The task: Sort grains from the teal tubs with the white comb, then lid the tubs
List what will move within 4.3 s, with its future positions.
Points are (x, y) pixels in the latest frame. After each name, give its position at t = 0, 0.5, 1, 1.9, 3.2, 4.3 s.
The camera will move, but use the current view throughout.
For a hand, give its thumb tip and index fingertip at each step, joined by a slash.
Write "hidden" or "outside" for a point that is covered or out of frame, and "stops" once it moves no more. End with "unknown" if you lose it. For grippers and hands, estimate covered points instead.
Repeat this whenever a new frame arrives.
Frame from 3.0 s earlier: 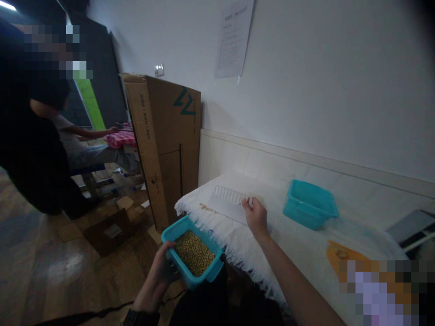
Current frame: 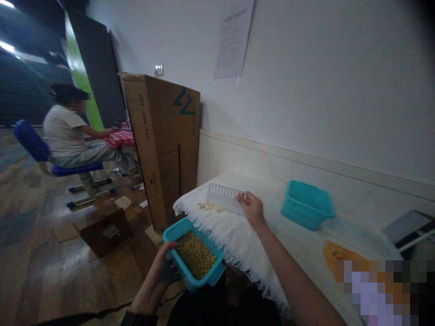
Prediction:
white slotted plastic comb: (226, 198) (228, 199) (228, 200) (233, 203) (236, 209) (231, 206)
right hand: (235, 192)/(241, 203) (236, 194)/(244, 203) (237, 194)/(242, 203) (242, 195)/(247, 202) (244, 199)/(248, 203) (240, 198)/(243, 202)

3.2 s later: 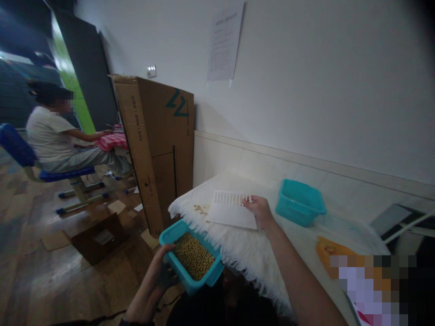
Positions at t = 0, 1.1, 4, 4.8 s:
white slotted plastic comb: (232, 209) (227, 206) (216, 205) (240, 202)
right hand: (239, 199)/(243, 203) (235, 199)/(238, 203) (220, 206)/(223, 210) (245, 203)/(251, 206)

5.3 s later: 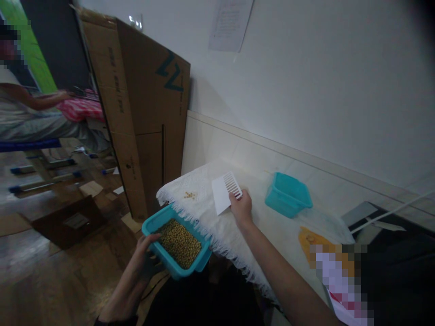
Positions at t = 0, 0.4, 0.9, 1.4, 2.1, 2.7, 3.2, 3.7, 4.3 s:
teal tub of yellow beans: (177, 242) (176, 241) (176, 242) (173, 239) (169, 235) stops
white slotted plastic comb: (226, 191) (233, 191) (226, 185) (198, 187) (196, 192) (207, 199) stops
right hand: (230, 193)/(234, 195) (236, 187)/(242, 192) (230, 186)/(238, 191) (207, 191)/(212, 194) (208, 196)/(210, 201) (217, 201)/(221, 207) (217, 203)/(223, 209) stops

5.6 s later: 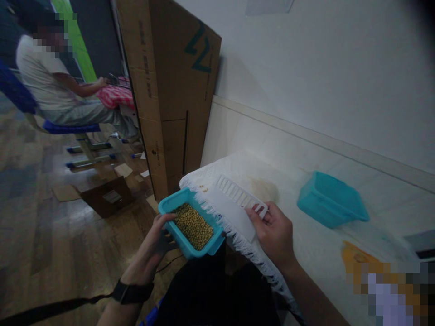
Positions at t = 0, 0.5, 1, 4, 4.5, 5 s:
white slotted plastic comb: (235, 206) (231, 193) (238, 189) (224, 190) stops
right hand: (246, 207)/(253, 214) (243, 196)/(248, 202) (249, 191)/(255, 196) (234, 194)/(239, 201) (235, 194)/(239, 194) (233, 192)/(236, 193)

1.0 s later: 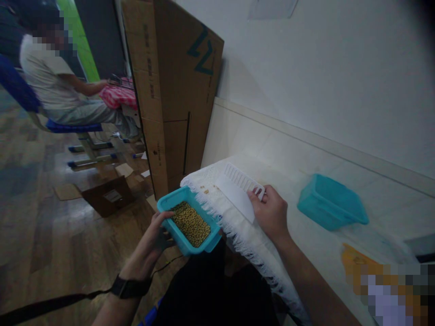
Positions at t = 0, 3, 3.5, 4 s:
white slotted plastic comb: (239, 189) (225, 190) stops
right hand: (250, 191)/(256, 196) (234, 194)/(240, 201) (236, 194)/(239, 194) (234, 192)/(237, 193)

